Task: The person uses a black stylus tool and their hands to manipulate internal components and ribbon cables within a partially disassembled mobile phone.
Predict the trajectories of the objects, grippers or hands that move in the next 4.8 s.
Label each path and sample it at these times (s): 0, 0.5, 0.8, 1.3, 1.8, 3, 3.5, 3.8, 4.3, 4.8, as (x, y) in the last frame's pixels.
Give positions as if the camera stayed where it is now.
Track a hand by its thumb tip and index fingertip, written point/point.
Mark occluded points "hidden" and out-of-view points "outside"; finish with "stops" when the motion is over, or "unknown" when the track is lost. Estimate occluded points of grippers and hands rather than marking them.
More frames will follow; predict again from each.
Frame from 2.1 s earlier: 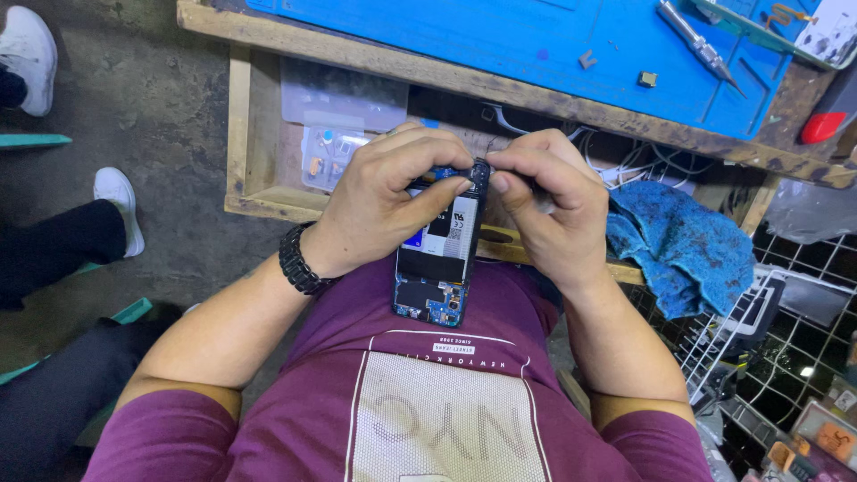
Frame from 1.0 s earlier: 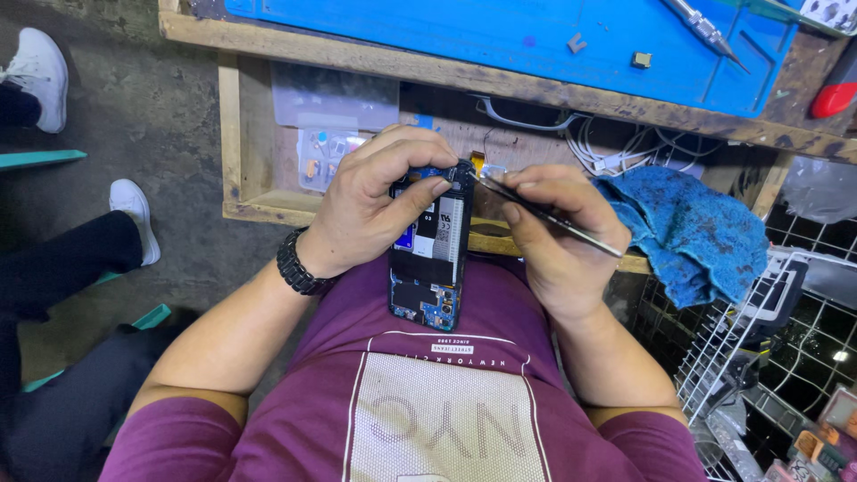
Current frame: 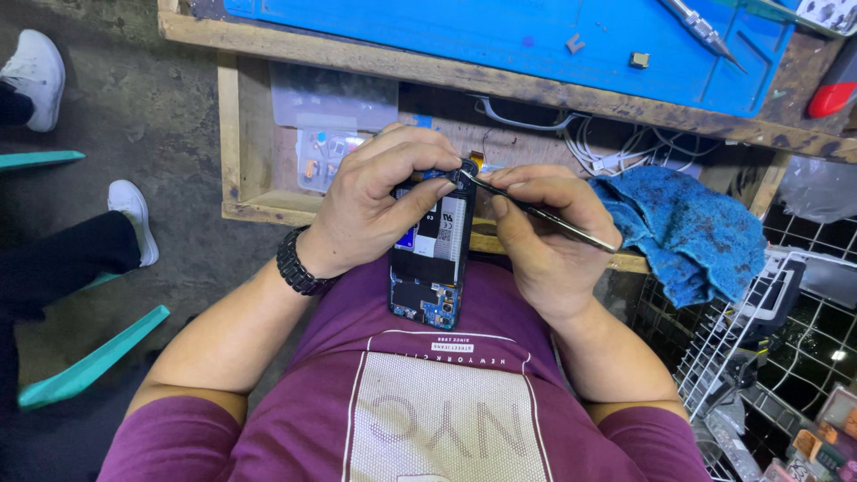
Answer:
black curved tweezers: (542, 214) (548, 212) (545, 211) (545, 211) (544, 212) (546, 208) (548, 207) (551, 202) (577, 192) (589, 198)
small silver rectangular phone part: hidden hidden hidden hidden hidden (439, 170) (435, 166) (434, 169) (440, 172) (425, 136)
left hand: (446, 183)/(449, 161) (448, 182)/(452, 162) (447, 181)/(448, 162) (444, 181)/(442, 165) (442, 181)/(439, 163) (436, 178)/(434, 161) (432, 174)/(433, 158) (434, 176)/(433, 157) (440, 182)/(429, 163) (427, 143)/(412, 140)
right hand: (497, 204)/(516, 193) (499, 200)/(521, 192) (498, 199)/(520, 190) (495, 198)/(519, 192) (497, 196)/(519, 190) (500, 192)/(521, 186) (501, 190)/(523, 184) (505, 192)/(528, 190) (536, 190)/(561, 182) (563, 197)/(581, 187)

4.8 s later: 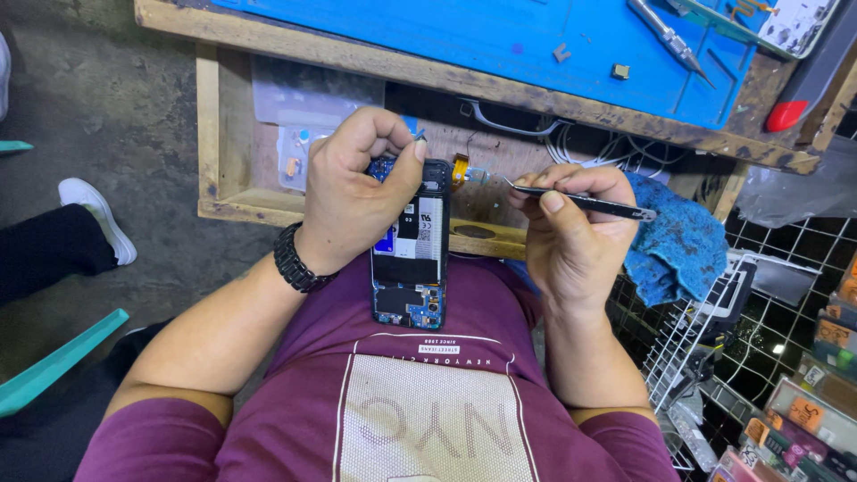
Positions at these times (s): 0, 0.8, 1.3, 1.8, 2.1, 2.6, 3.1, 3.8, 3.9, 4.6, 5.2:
black curved tweezers: (576, 199) (496, 233) (500, 243) (505, 247) (502, 244) (552, 208) (557, 197) (555, 194) (555, 195) (549, 201) (564, 227)
small silver rectangular phone part: (419, 137) (420, 123) (400, 83) (400, 9) stops
left hand: (419, 144)/(405, 141) (421, 130)/(411, 129) (397, 91)/(385, 89) (362, 28)/(358, 16) (417, 168)/(428, 142) (426, 170)/(439, 162) (436, 176)/(443, 162) (437, 180)/(442, 164) (441, 178)/(444, 162) (450, 182)/(437, 166) (450, 181)/(437, 166)
right hand: (551, 198)/(568, 189) (460, 242)/(476, 227) (461, 250)/(477, 239) (464, 252)/(480, 240) (464, 251)/(478, 237) (514, 206)/(537, 194) (520, 195)/(540, 186) (516, 195)/(537, 183) (515, 196)/(537, 182) (507, 198)/(528, 192) (514, 212)/(538, 209)

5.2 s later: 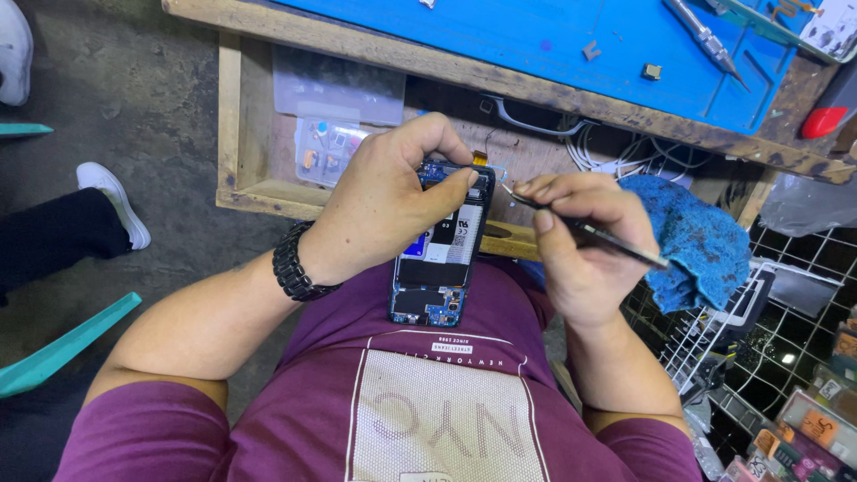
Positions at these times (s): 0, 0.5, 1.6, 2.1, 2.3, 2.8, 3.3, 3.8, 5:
black curved tweezers: (587, 229) (563, 240) (702, 120) (685, 77) (655, 142) (537, 200) (548, 184) (527, 187) (530, 169)
small square metallic phone module: (651, 72) (651, 72) (651, 72) (651, 72) (602, 122) (479, 180) (489, 174) (471, 175) (474, 174)
left hand: (472, 177)/(459, 161) (472, 177)/(459, 160) (451, 176)/(455, 159) (437, 181)/(455, 156) (432, 184)/(450, 160) (437, 186)/(455, 158) (439, 185)/(455, 158) (437, 184)/(454, 153) (465, 171)/(454, 160)
right hand: (536, 212)/(561, 209) (516, 216)/(532, 214) (674, 107)/(689, 77) (659, 92)/(672, 71) (604, 130)/(612, 119) (486, 192)/(491, 177) (497, 188)/(506, 171) (478, 189)/(487, 173) (493, 185)/(499, 163)

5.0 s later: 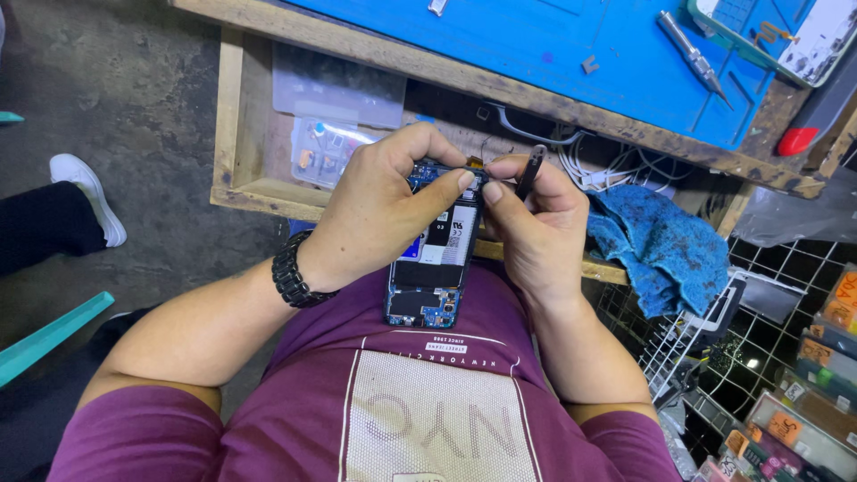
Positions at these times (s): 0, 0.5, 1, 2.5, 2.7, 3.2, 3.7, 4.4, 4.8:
black curved tweezers: (528, 177) (526, 171) (525, 165) (524, 166) (487, 176) (473, 185) (472, 181) (450, 187) (451, 185)
small square metallic phone module: (477, 181) (474, 180) (473, 180) (472, 162) (468, 162) (461, 162) (462, 161) hidden hidden
right hand: (491, 191)/(497, 169) (490, 188)/(495, 168) (489, 182)/(493, 167) (481, 168)/(488, 154) (480, 174)/(480, 154) (459, 176)/(472, 157) (467, 169)/(478, 159) (458, 176)/(467, 155) (457, 177)/(467, 159)

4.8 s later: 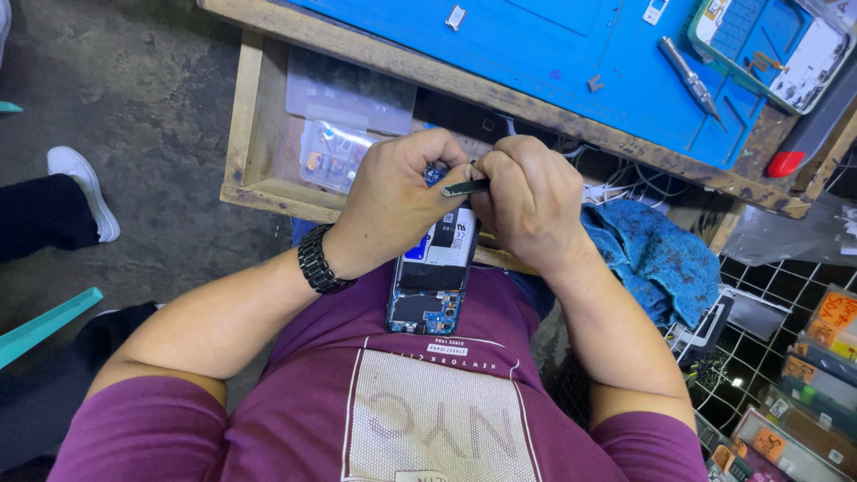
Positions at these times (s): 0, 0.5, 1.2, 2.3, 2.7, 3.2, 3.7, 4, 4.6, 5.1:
black curved tweezers: (467, 187) (466, 191) (655, 27) (538, 156) (547, 202) (489, 243) (488, 237) (489, 236) (506, 227) (533, 203)
small square metallic phone module: hidden hidden (475, 166) (481, 163) (511, 176) (489, 191) (482, 191) (481, 191) (484, 190) (489, 192)
right hand: (473, 180)/(485, 163) (474, 185)/(481, 165) (636, 46)/(639, 47) (495, 169)/(493, 159) (521, 181)/(526, 172) (500, 216)/(497, 195) (500, 213)/(491, 194) (495, 210)/(489, 195) (515, 209)/(506, 192) (497, 208)/(505, 176)

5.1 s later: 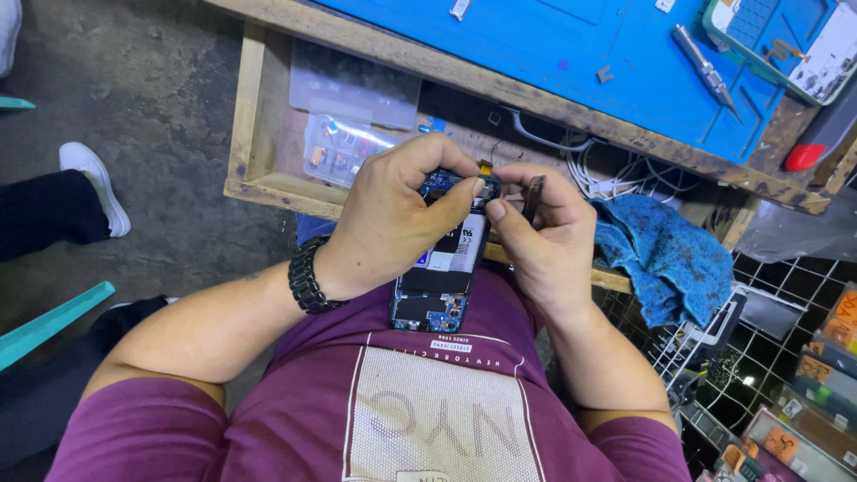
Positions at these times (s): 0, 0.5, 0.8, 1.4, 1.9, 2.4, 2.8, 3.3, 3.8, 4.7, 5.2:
opened smartphone: (442, 250) (441, 250) (440, 251) (437, 253) (439, 252) (438, 252) (436, 252) (436, 248) (435, 250) (442, 238) (448, 214)
black curved tweezers: (532, 201) (526, 194) (527, 188) (522, 181) (519, 176) (538, 180) (505, 219) (509, 215) (507, 218) (521, 211) (665, 176)
small square metallic phone module: (485, 191) hidden hidden hidden hidden (481, 193) hidden hidden hidden (488, 173) (490, 147)
left hand: (476, 184)/(468, 173) (473, 184)/(465, 174) (473, 186)/(466, 175) (467, 175)/(464, 174) (464, 168)/(469, 178) (476, 184)/(464, 174) (472, 180)/(458, 171) (466, 168)/(457, 169) (471, 181)/(454, 171) (459, 159)/(456, 118) (452, 170)/(453, 114)
right hand: (494, 206)/(502, 172) (488, 200)/(497, 174) (489, 199)/(500, 176) (485, 191)/(492, 176) (485, 191)/(494, 179) (524, 190)/(502, 180) (474, 229)/(470, 201) (475, 225)/(466, 205) (475, 227)/(466, 214) (486, 213)/(479, 198) (647, 148)/(650, 131)

